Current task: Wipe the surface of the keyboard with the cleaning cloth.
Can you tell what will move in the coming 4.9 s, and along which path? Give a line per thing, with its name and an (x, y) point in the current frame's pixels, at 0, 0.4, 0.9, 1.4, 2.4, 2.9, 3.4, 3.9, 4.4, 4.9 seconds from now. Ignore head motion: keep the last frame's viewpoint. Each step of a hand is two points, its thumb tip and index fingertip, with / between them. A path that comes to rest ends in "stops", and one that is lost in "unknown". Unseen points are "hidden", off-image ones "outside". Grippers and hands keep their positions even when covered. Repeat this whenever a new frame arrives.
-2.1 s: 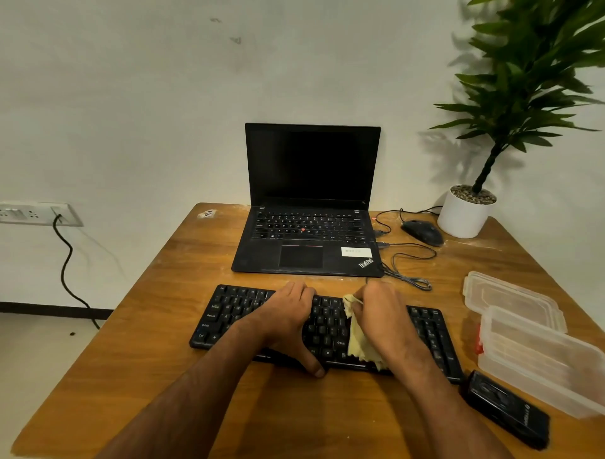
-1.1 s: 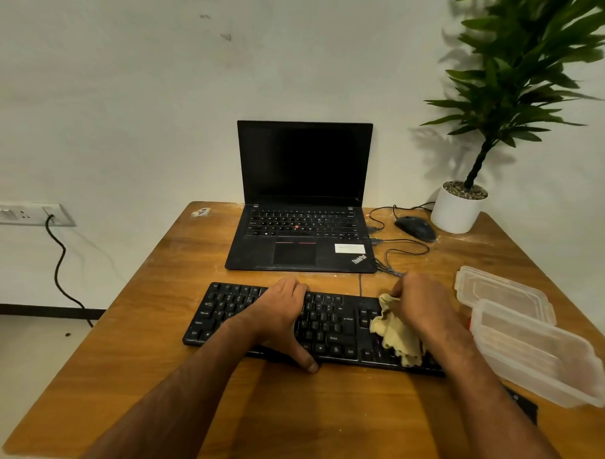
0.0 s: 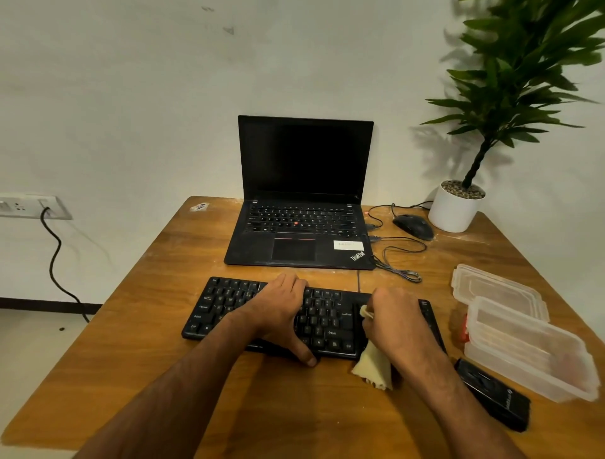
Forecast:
black external keyboard: (314, 321) (313, 319) (314, 320) (314, 320) (314, 320) (314, 319) (314, 319) (315, 319) (314, 319) (301, 316)
pale yellow cleaning cloth: (372, 358) (364, 357) (368, 340) (367, 347) (353, 330) (354, 345) (353, 354) (365, 363) (357, 365) (356, 356)
left hand: (313, 359)/(311, 288) (312, 358)/(309, 287) (312, 359)/(309, 287) (313, 360)/(310, 289) (312, 360)/(310, 289) (312, 359)/(310, 288) (312, 360)/(309, 287) (311, 360)/(309, 286) (311, 359)/(309, 287) (299, 354)/(298, 279)
right hand: (362, 312)/(364, 310) (357, 311)/(354, 310) (341, 302)/(344, 300) (353, 305)/(348, 305) (347, 293)/(341, 282) (348, 321)/(335, 301) (339, 330)/(327, 309) (352, 352)/(340, 342) (346, 352)/(333, 344) (346, 347)/(333, 331)

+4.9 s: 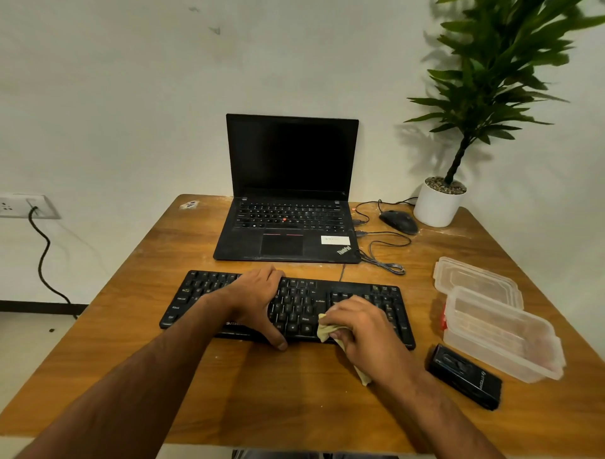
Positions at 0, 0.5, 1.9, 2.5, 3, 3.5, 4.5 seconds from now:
pale yellow cleaning cloth: (340, 344) (359, 326) (354, 348) (356, 336) (332, 281) (337, 281) (363, 300)
left hand: (286, 344)/(286, 273) (308, 344)/(306, 275) stops
right hand: (330, 335)/(318, 321) (356, 311)/(343, 303) (349, 336)/(337, 329) (352, 320)/(344, 298) (330, 277)/(326, 254) (346, 279)/(337, 272) (358, 284)/(355, 276)

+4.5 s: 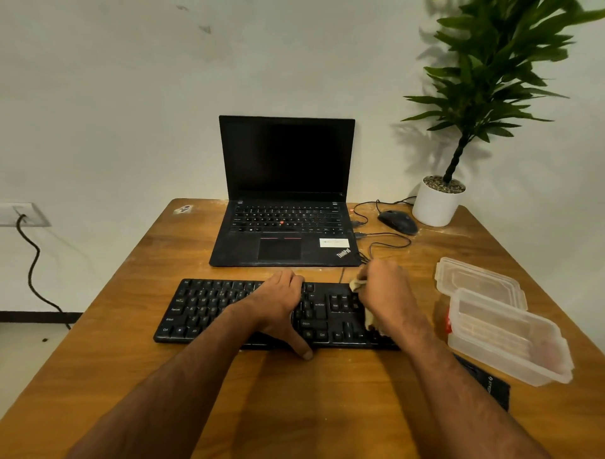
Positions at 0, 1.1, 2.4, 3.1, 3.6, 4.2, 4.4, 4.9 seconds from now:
black external keyboard: (283, 312) (271, 311) stops
pale yellow cleaning cloth: (365, 305) (352, 338) (352, 288) (398, 336) (396, 323) (385, 304) (396, 342) (385, 324)
left hand: (309, 354)/(305, 282) (338, 351)/(332, 278) stops
right hand: (359, 288)/(356, 280) (346, 302)/(340, 288) (356, 287)/(348, 272) (388, 304)/(387, 297) (392, 295)/(389, 288) (385, 291)/(381, 287) (390, 308)/(386, 304) (381, 307)/(380, 287)

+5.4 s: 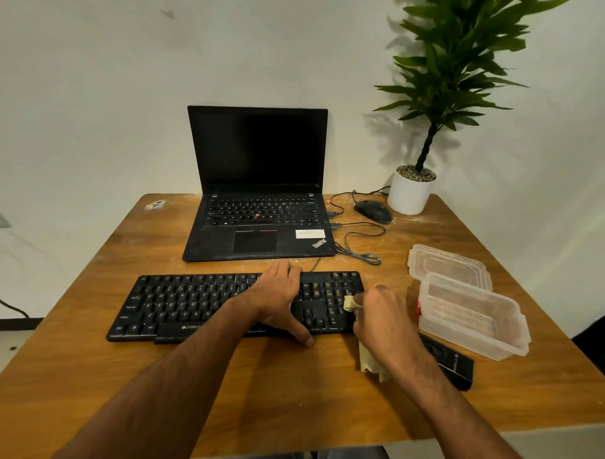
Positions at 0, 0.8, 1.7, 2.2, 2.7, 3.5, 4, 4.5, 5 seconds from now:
pale yellow cleaning cloth: (362, 339) (345, 313) (327, 309) (331, 297) (352, 310) (316, 322) (322, 325) (363, 336) (371, 309)
right hand: (354, 313)/(352, 303) (337, 292)/(334, 283) (327, 304)/(319, 289) (331, 287)/(323, 275) (343, 303)/(347, 292) (312, 332)/(306, 306) (317, 334)/(313, 313) (358, 327)/(355, 307) (365, 279)/(363, 270)

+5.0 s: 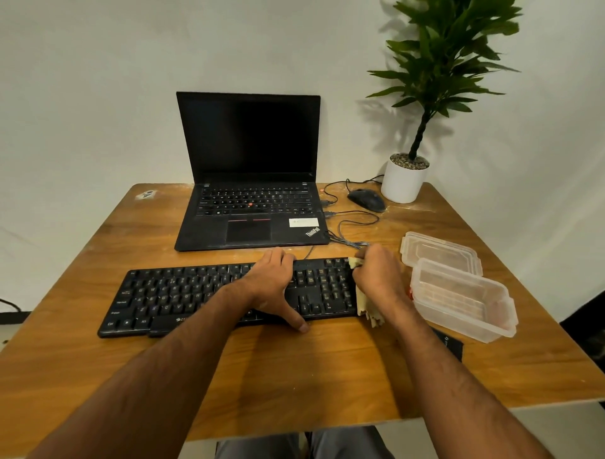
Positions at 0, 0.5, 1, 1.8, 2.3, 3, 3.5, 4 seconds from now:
pale yellow cleaning cloth: (364, 295) (372, 354) (346, 368) (309, 368) (322, 364) (313, 358) (347, 329) (379, 296)
right hand: (358, 266)/(356, 257) (359, 315)/(366, 310) (331, 324)/(335, 312) (303, 315)/(304, 313) (308, 315)/(317, 304) (305, 308)/(310, 298) (338, 291)/(335, 282) (374, 259)/(373, 252)

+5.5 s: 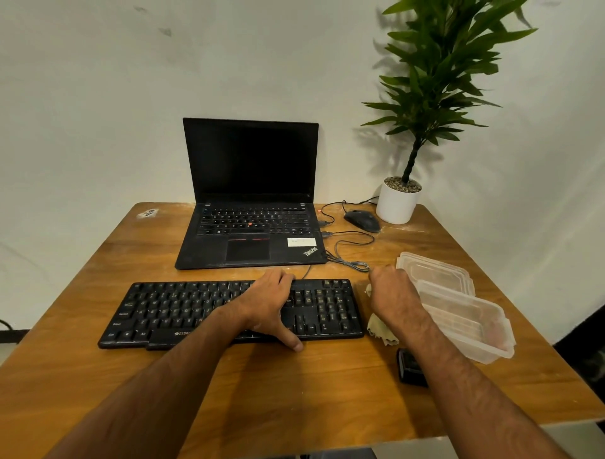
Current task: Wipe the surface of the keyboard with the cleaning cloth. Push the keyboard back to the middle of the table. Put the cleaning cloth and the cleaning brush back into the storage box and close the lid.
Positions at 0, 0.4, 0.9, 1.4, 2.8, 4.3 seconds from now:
black external keyboard: (238, 311) (240, 311) (242, 313) (240, 312) (249, 290) (255, 291)
pale yellow cleaning cloth: (378, 322) (384, 315) (391, 307) (391, 307) (391, 307) (379, 297)
left hand: (302, 346)/(296, 275) (305, 345)/(295, 273) (207, 290)/(190, 261) (140, 303)/(131, 297) (163, 289)/(152, 278) (346, 268)/(347, 249)
right hand: (377, 287)/(373, 282) (346, 284)/(349, 269) (324, 295)/(344, 277) (328, 298)/(343, 289) (330, 275)/(345, 271) (384, 277)/(389, 250)

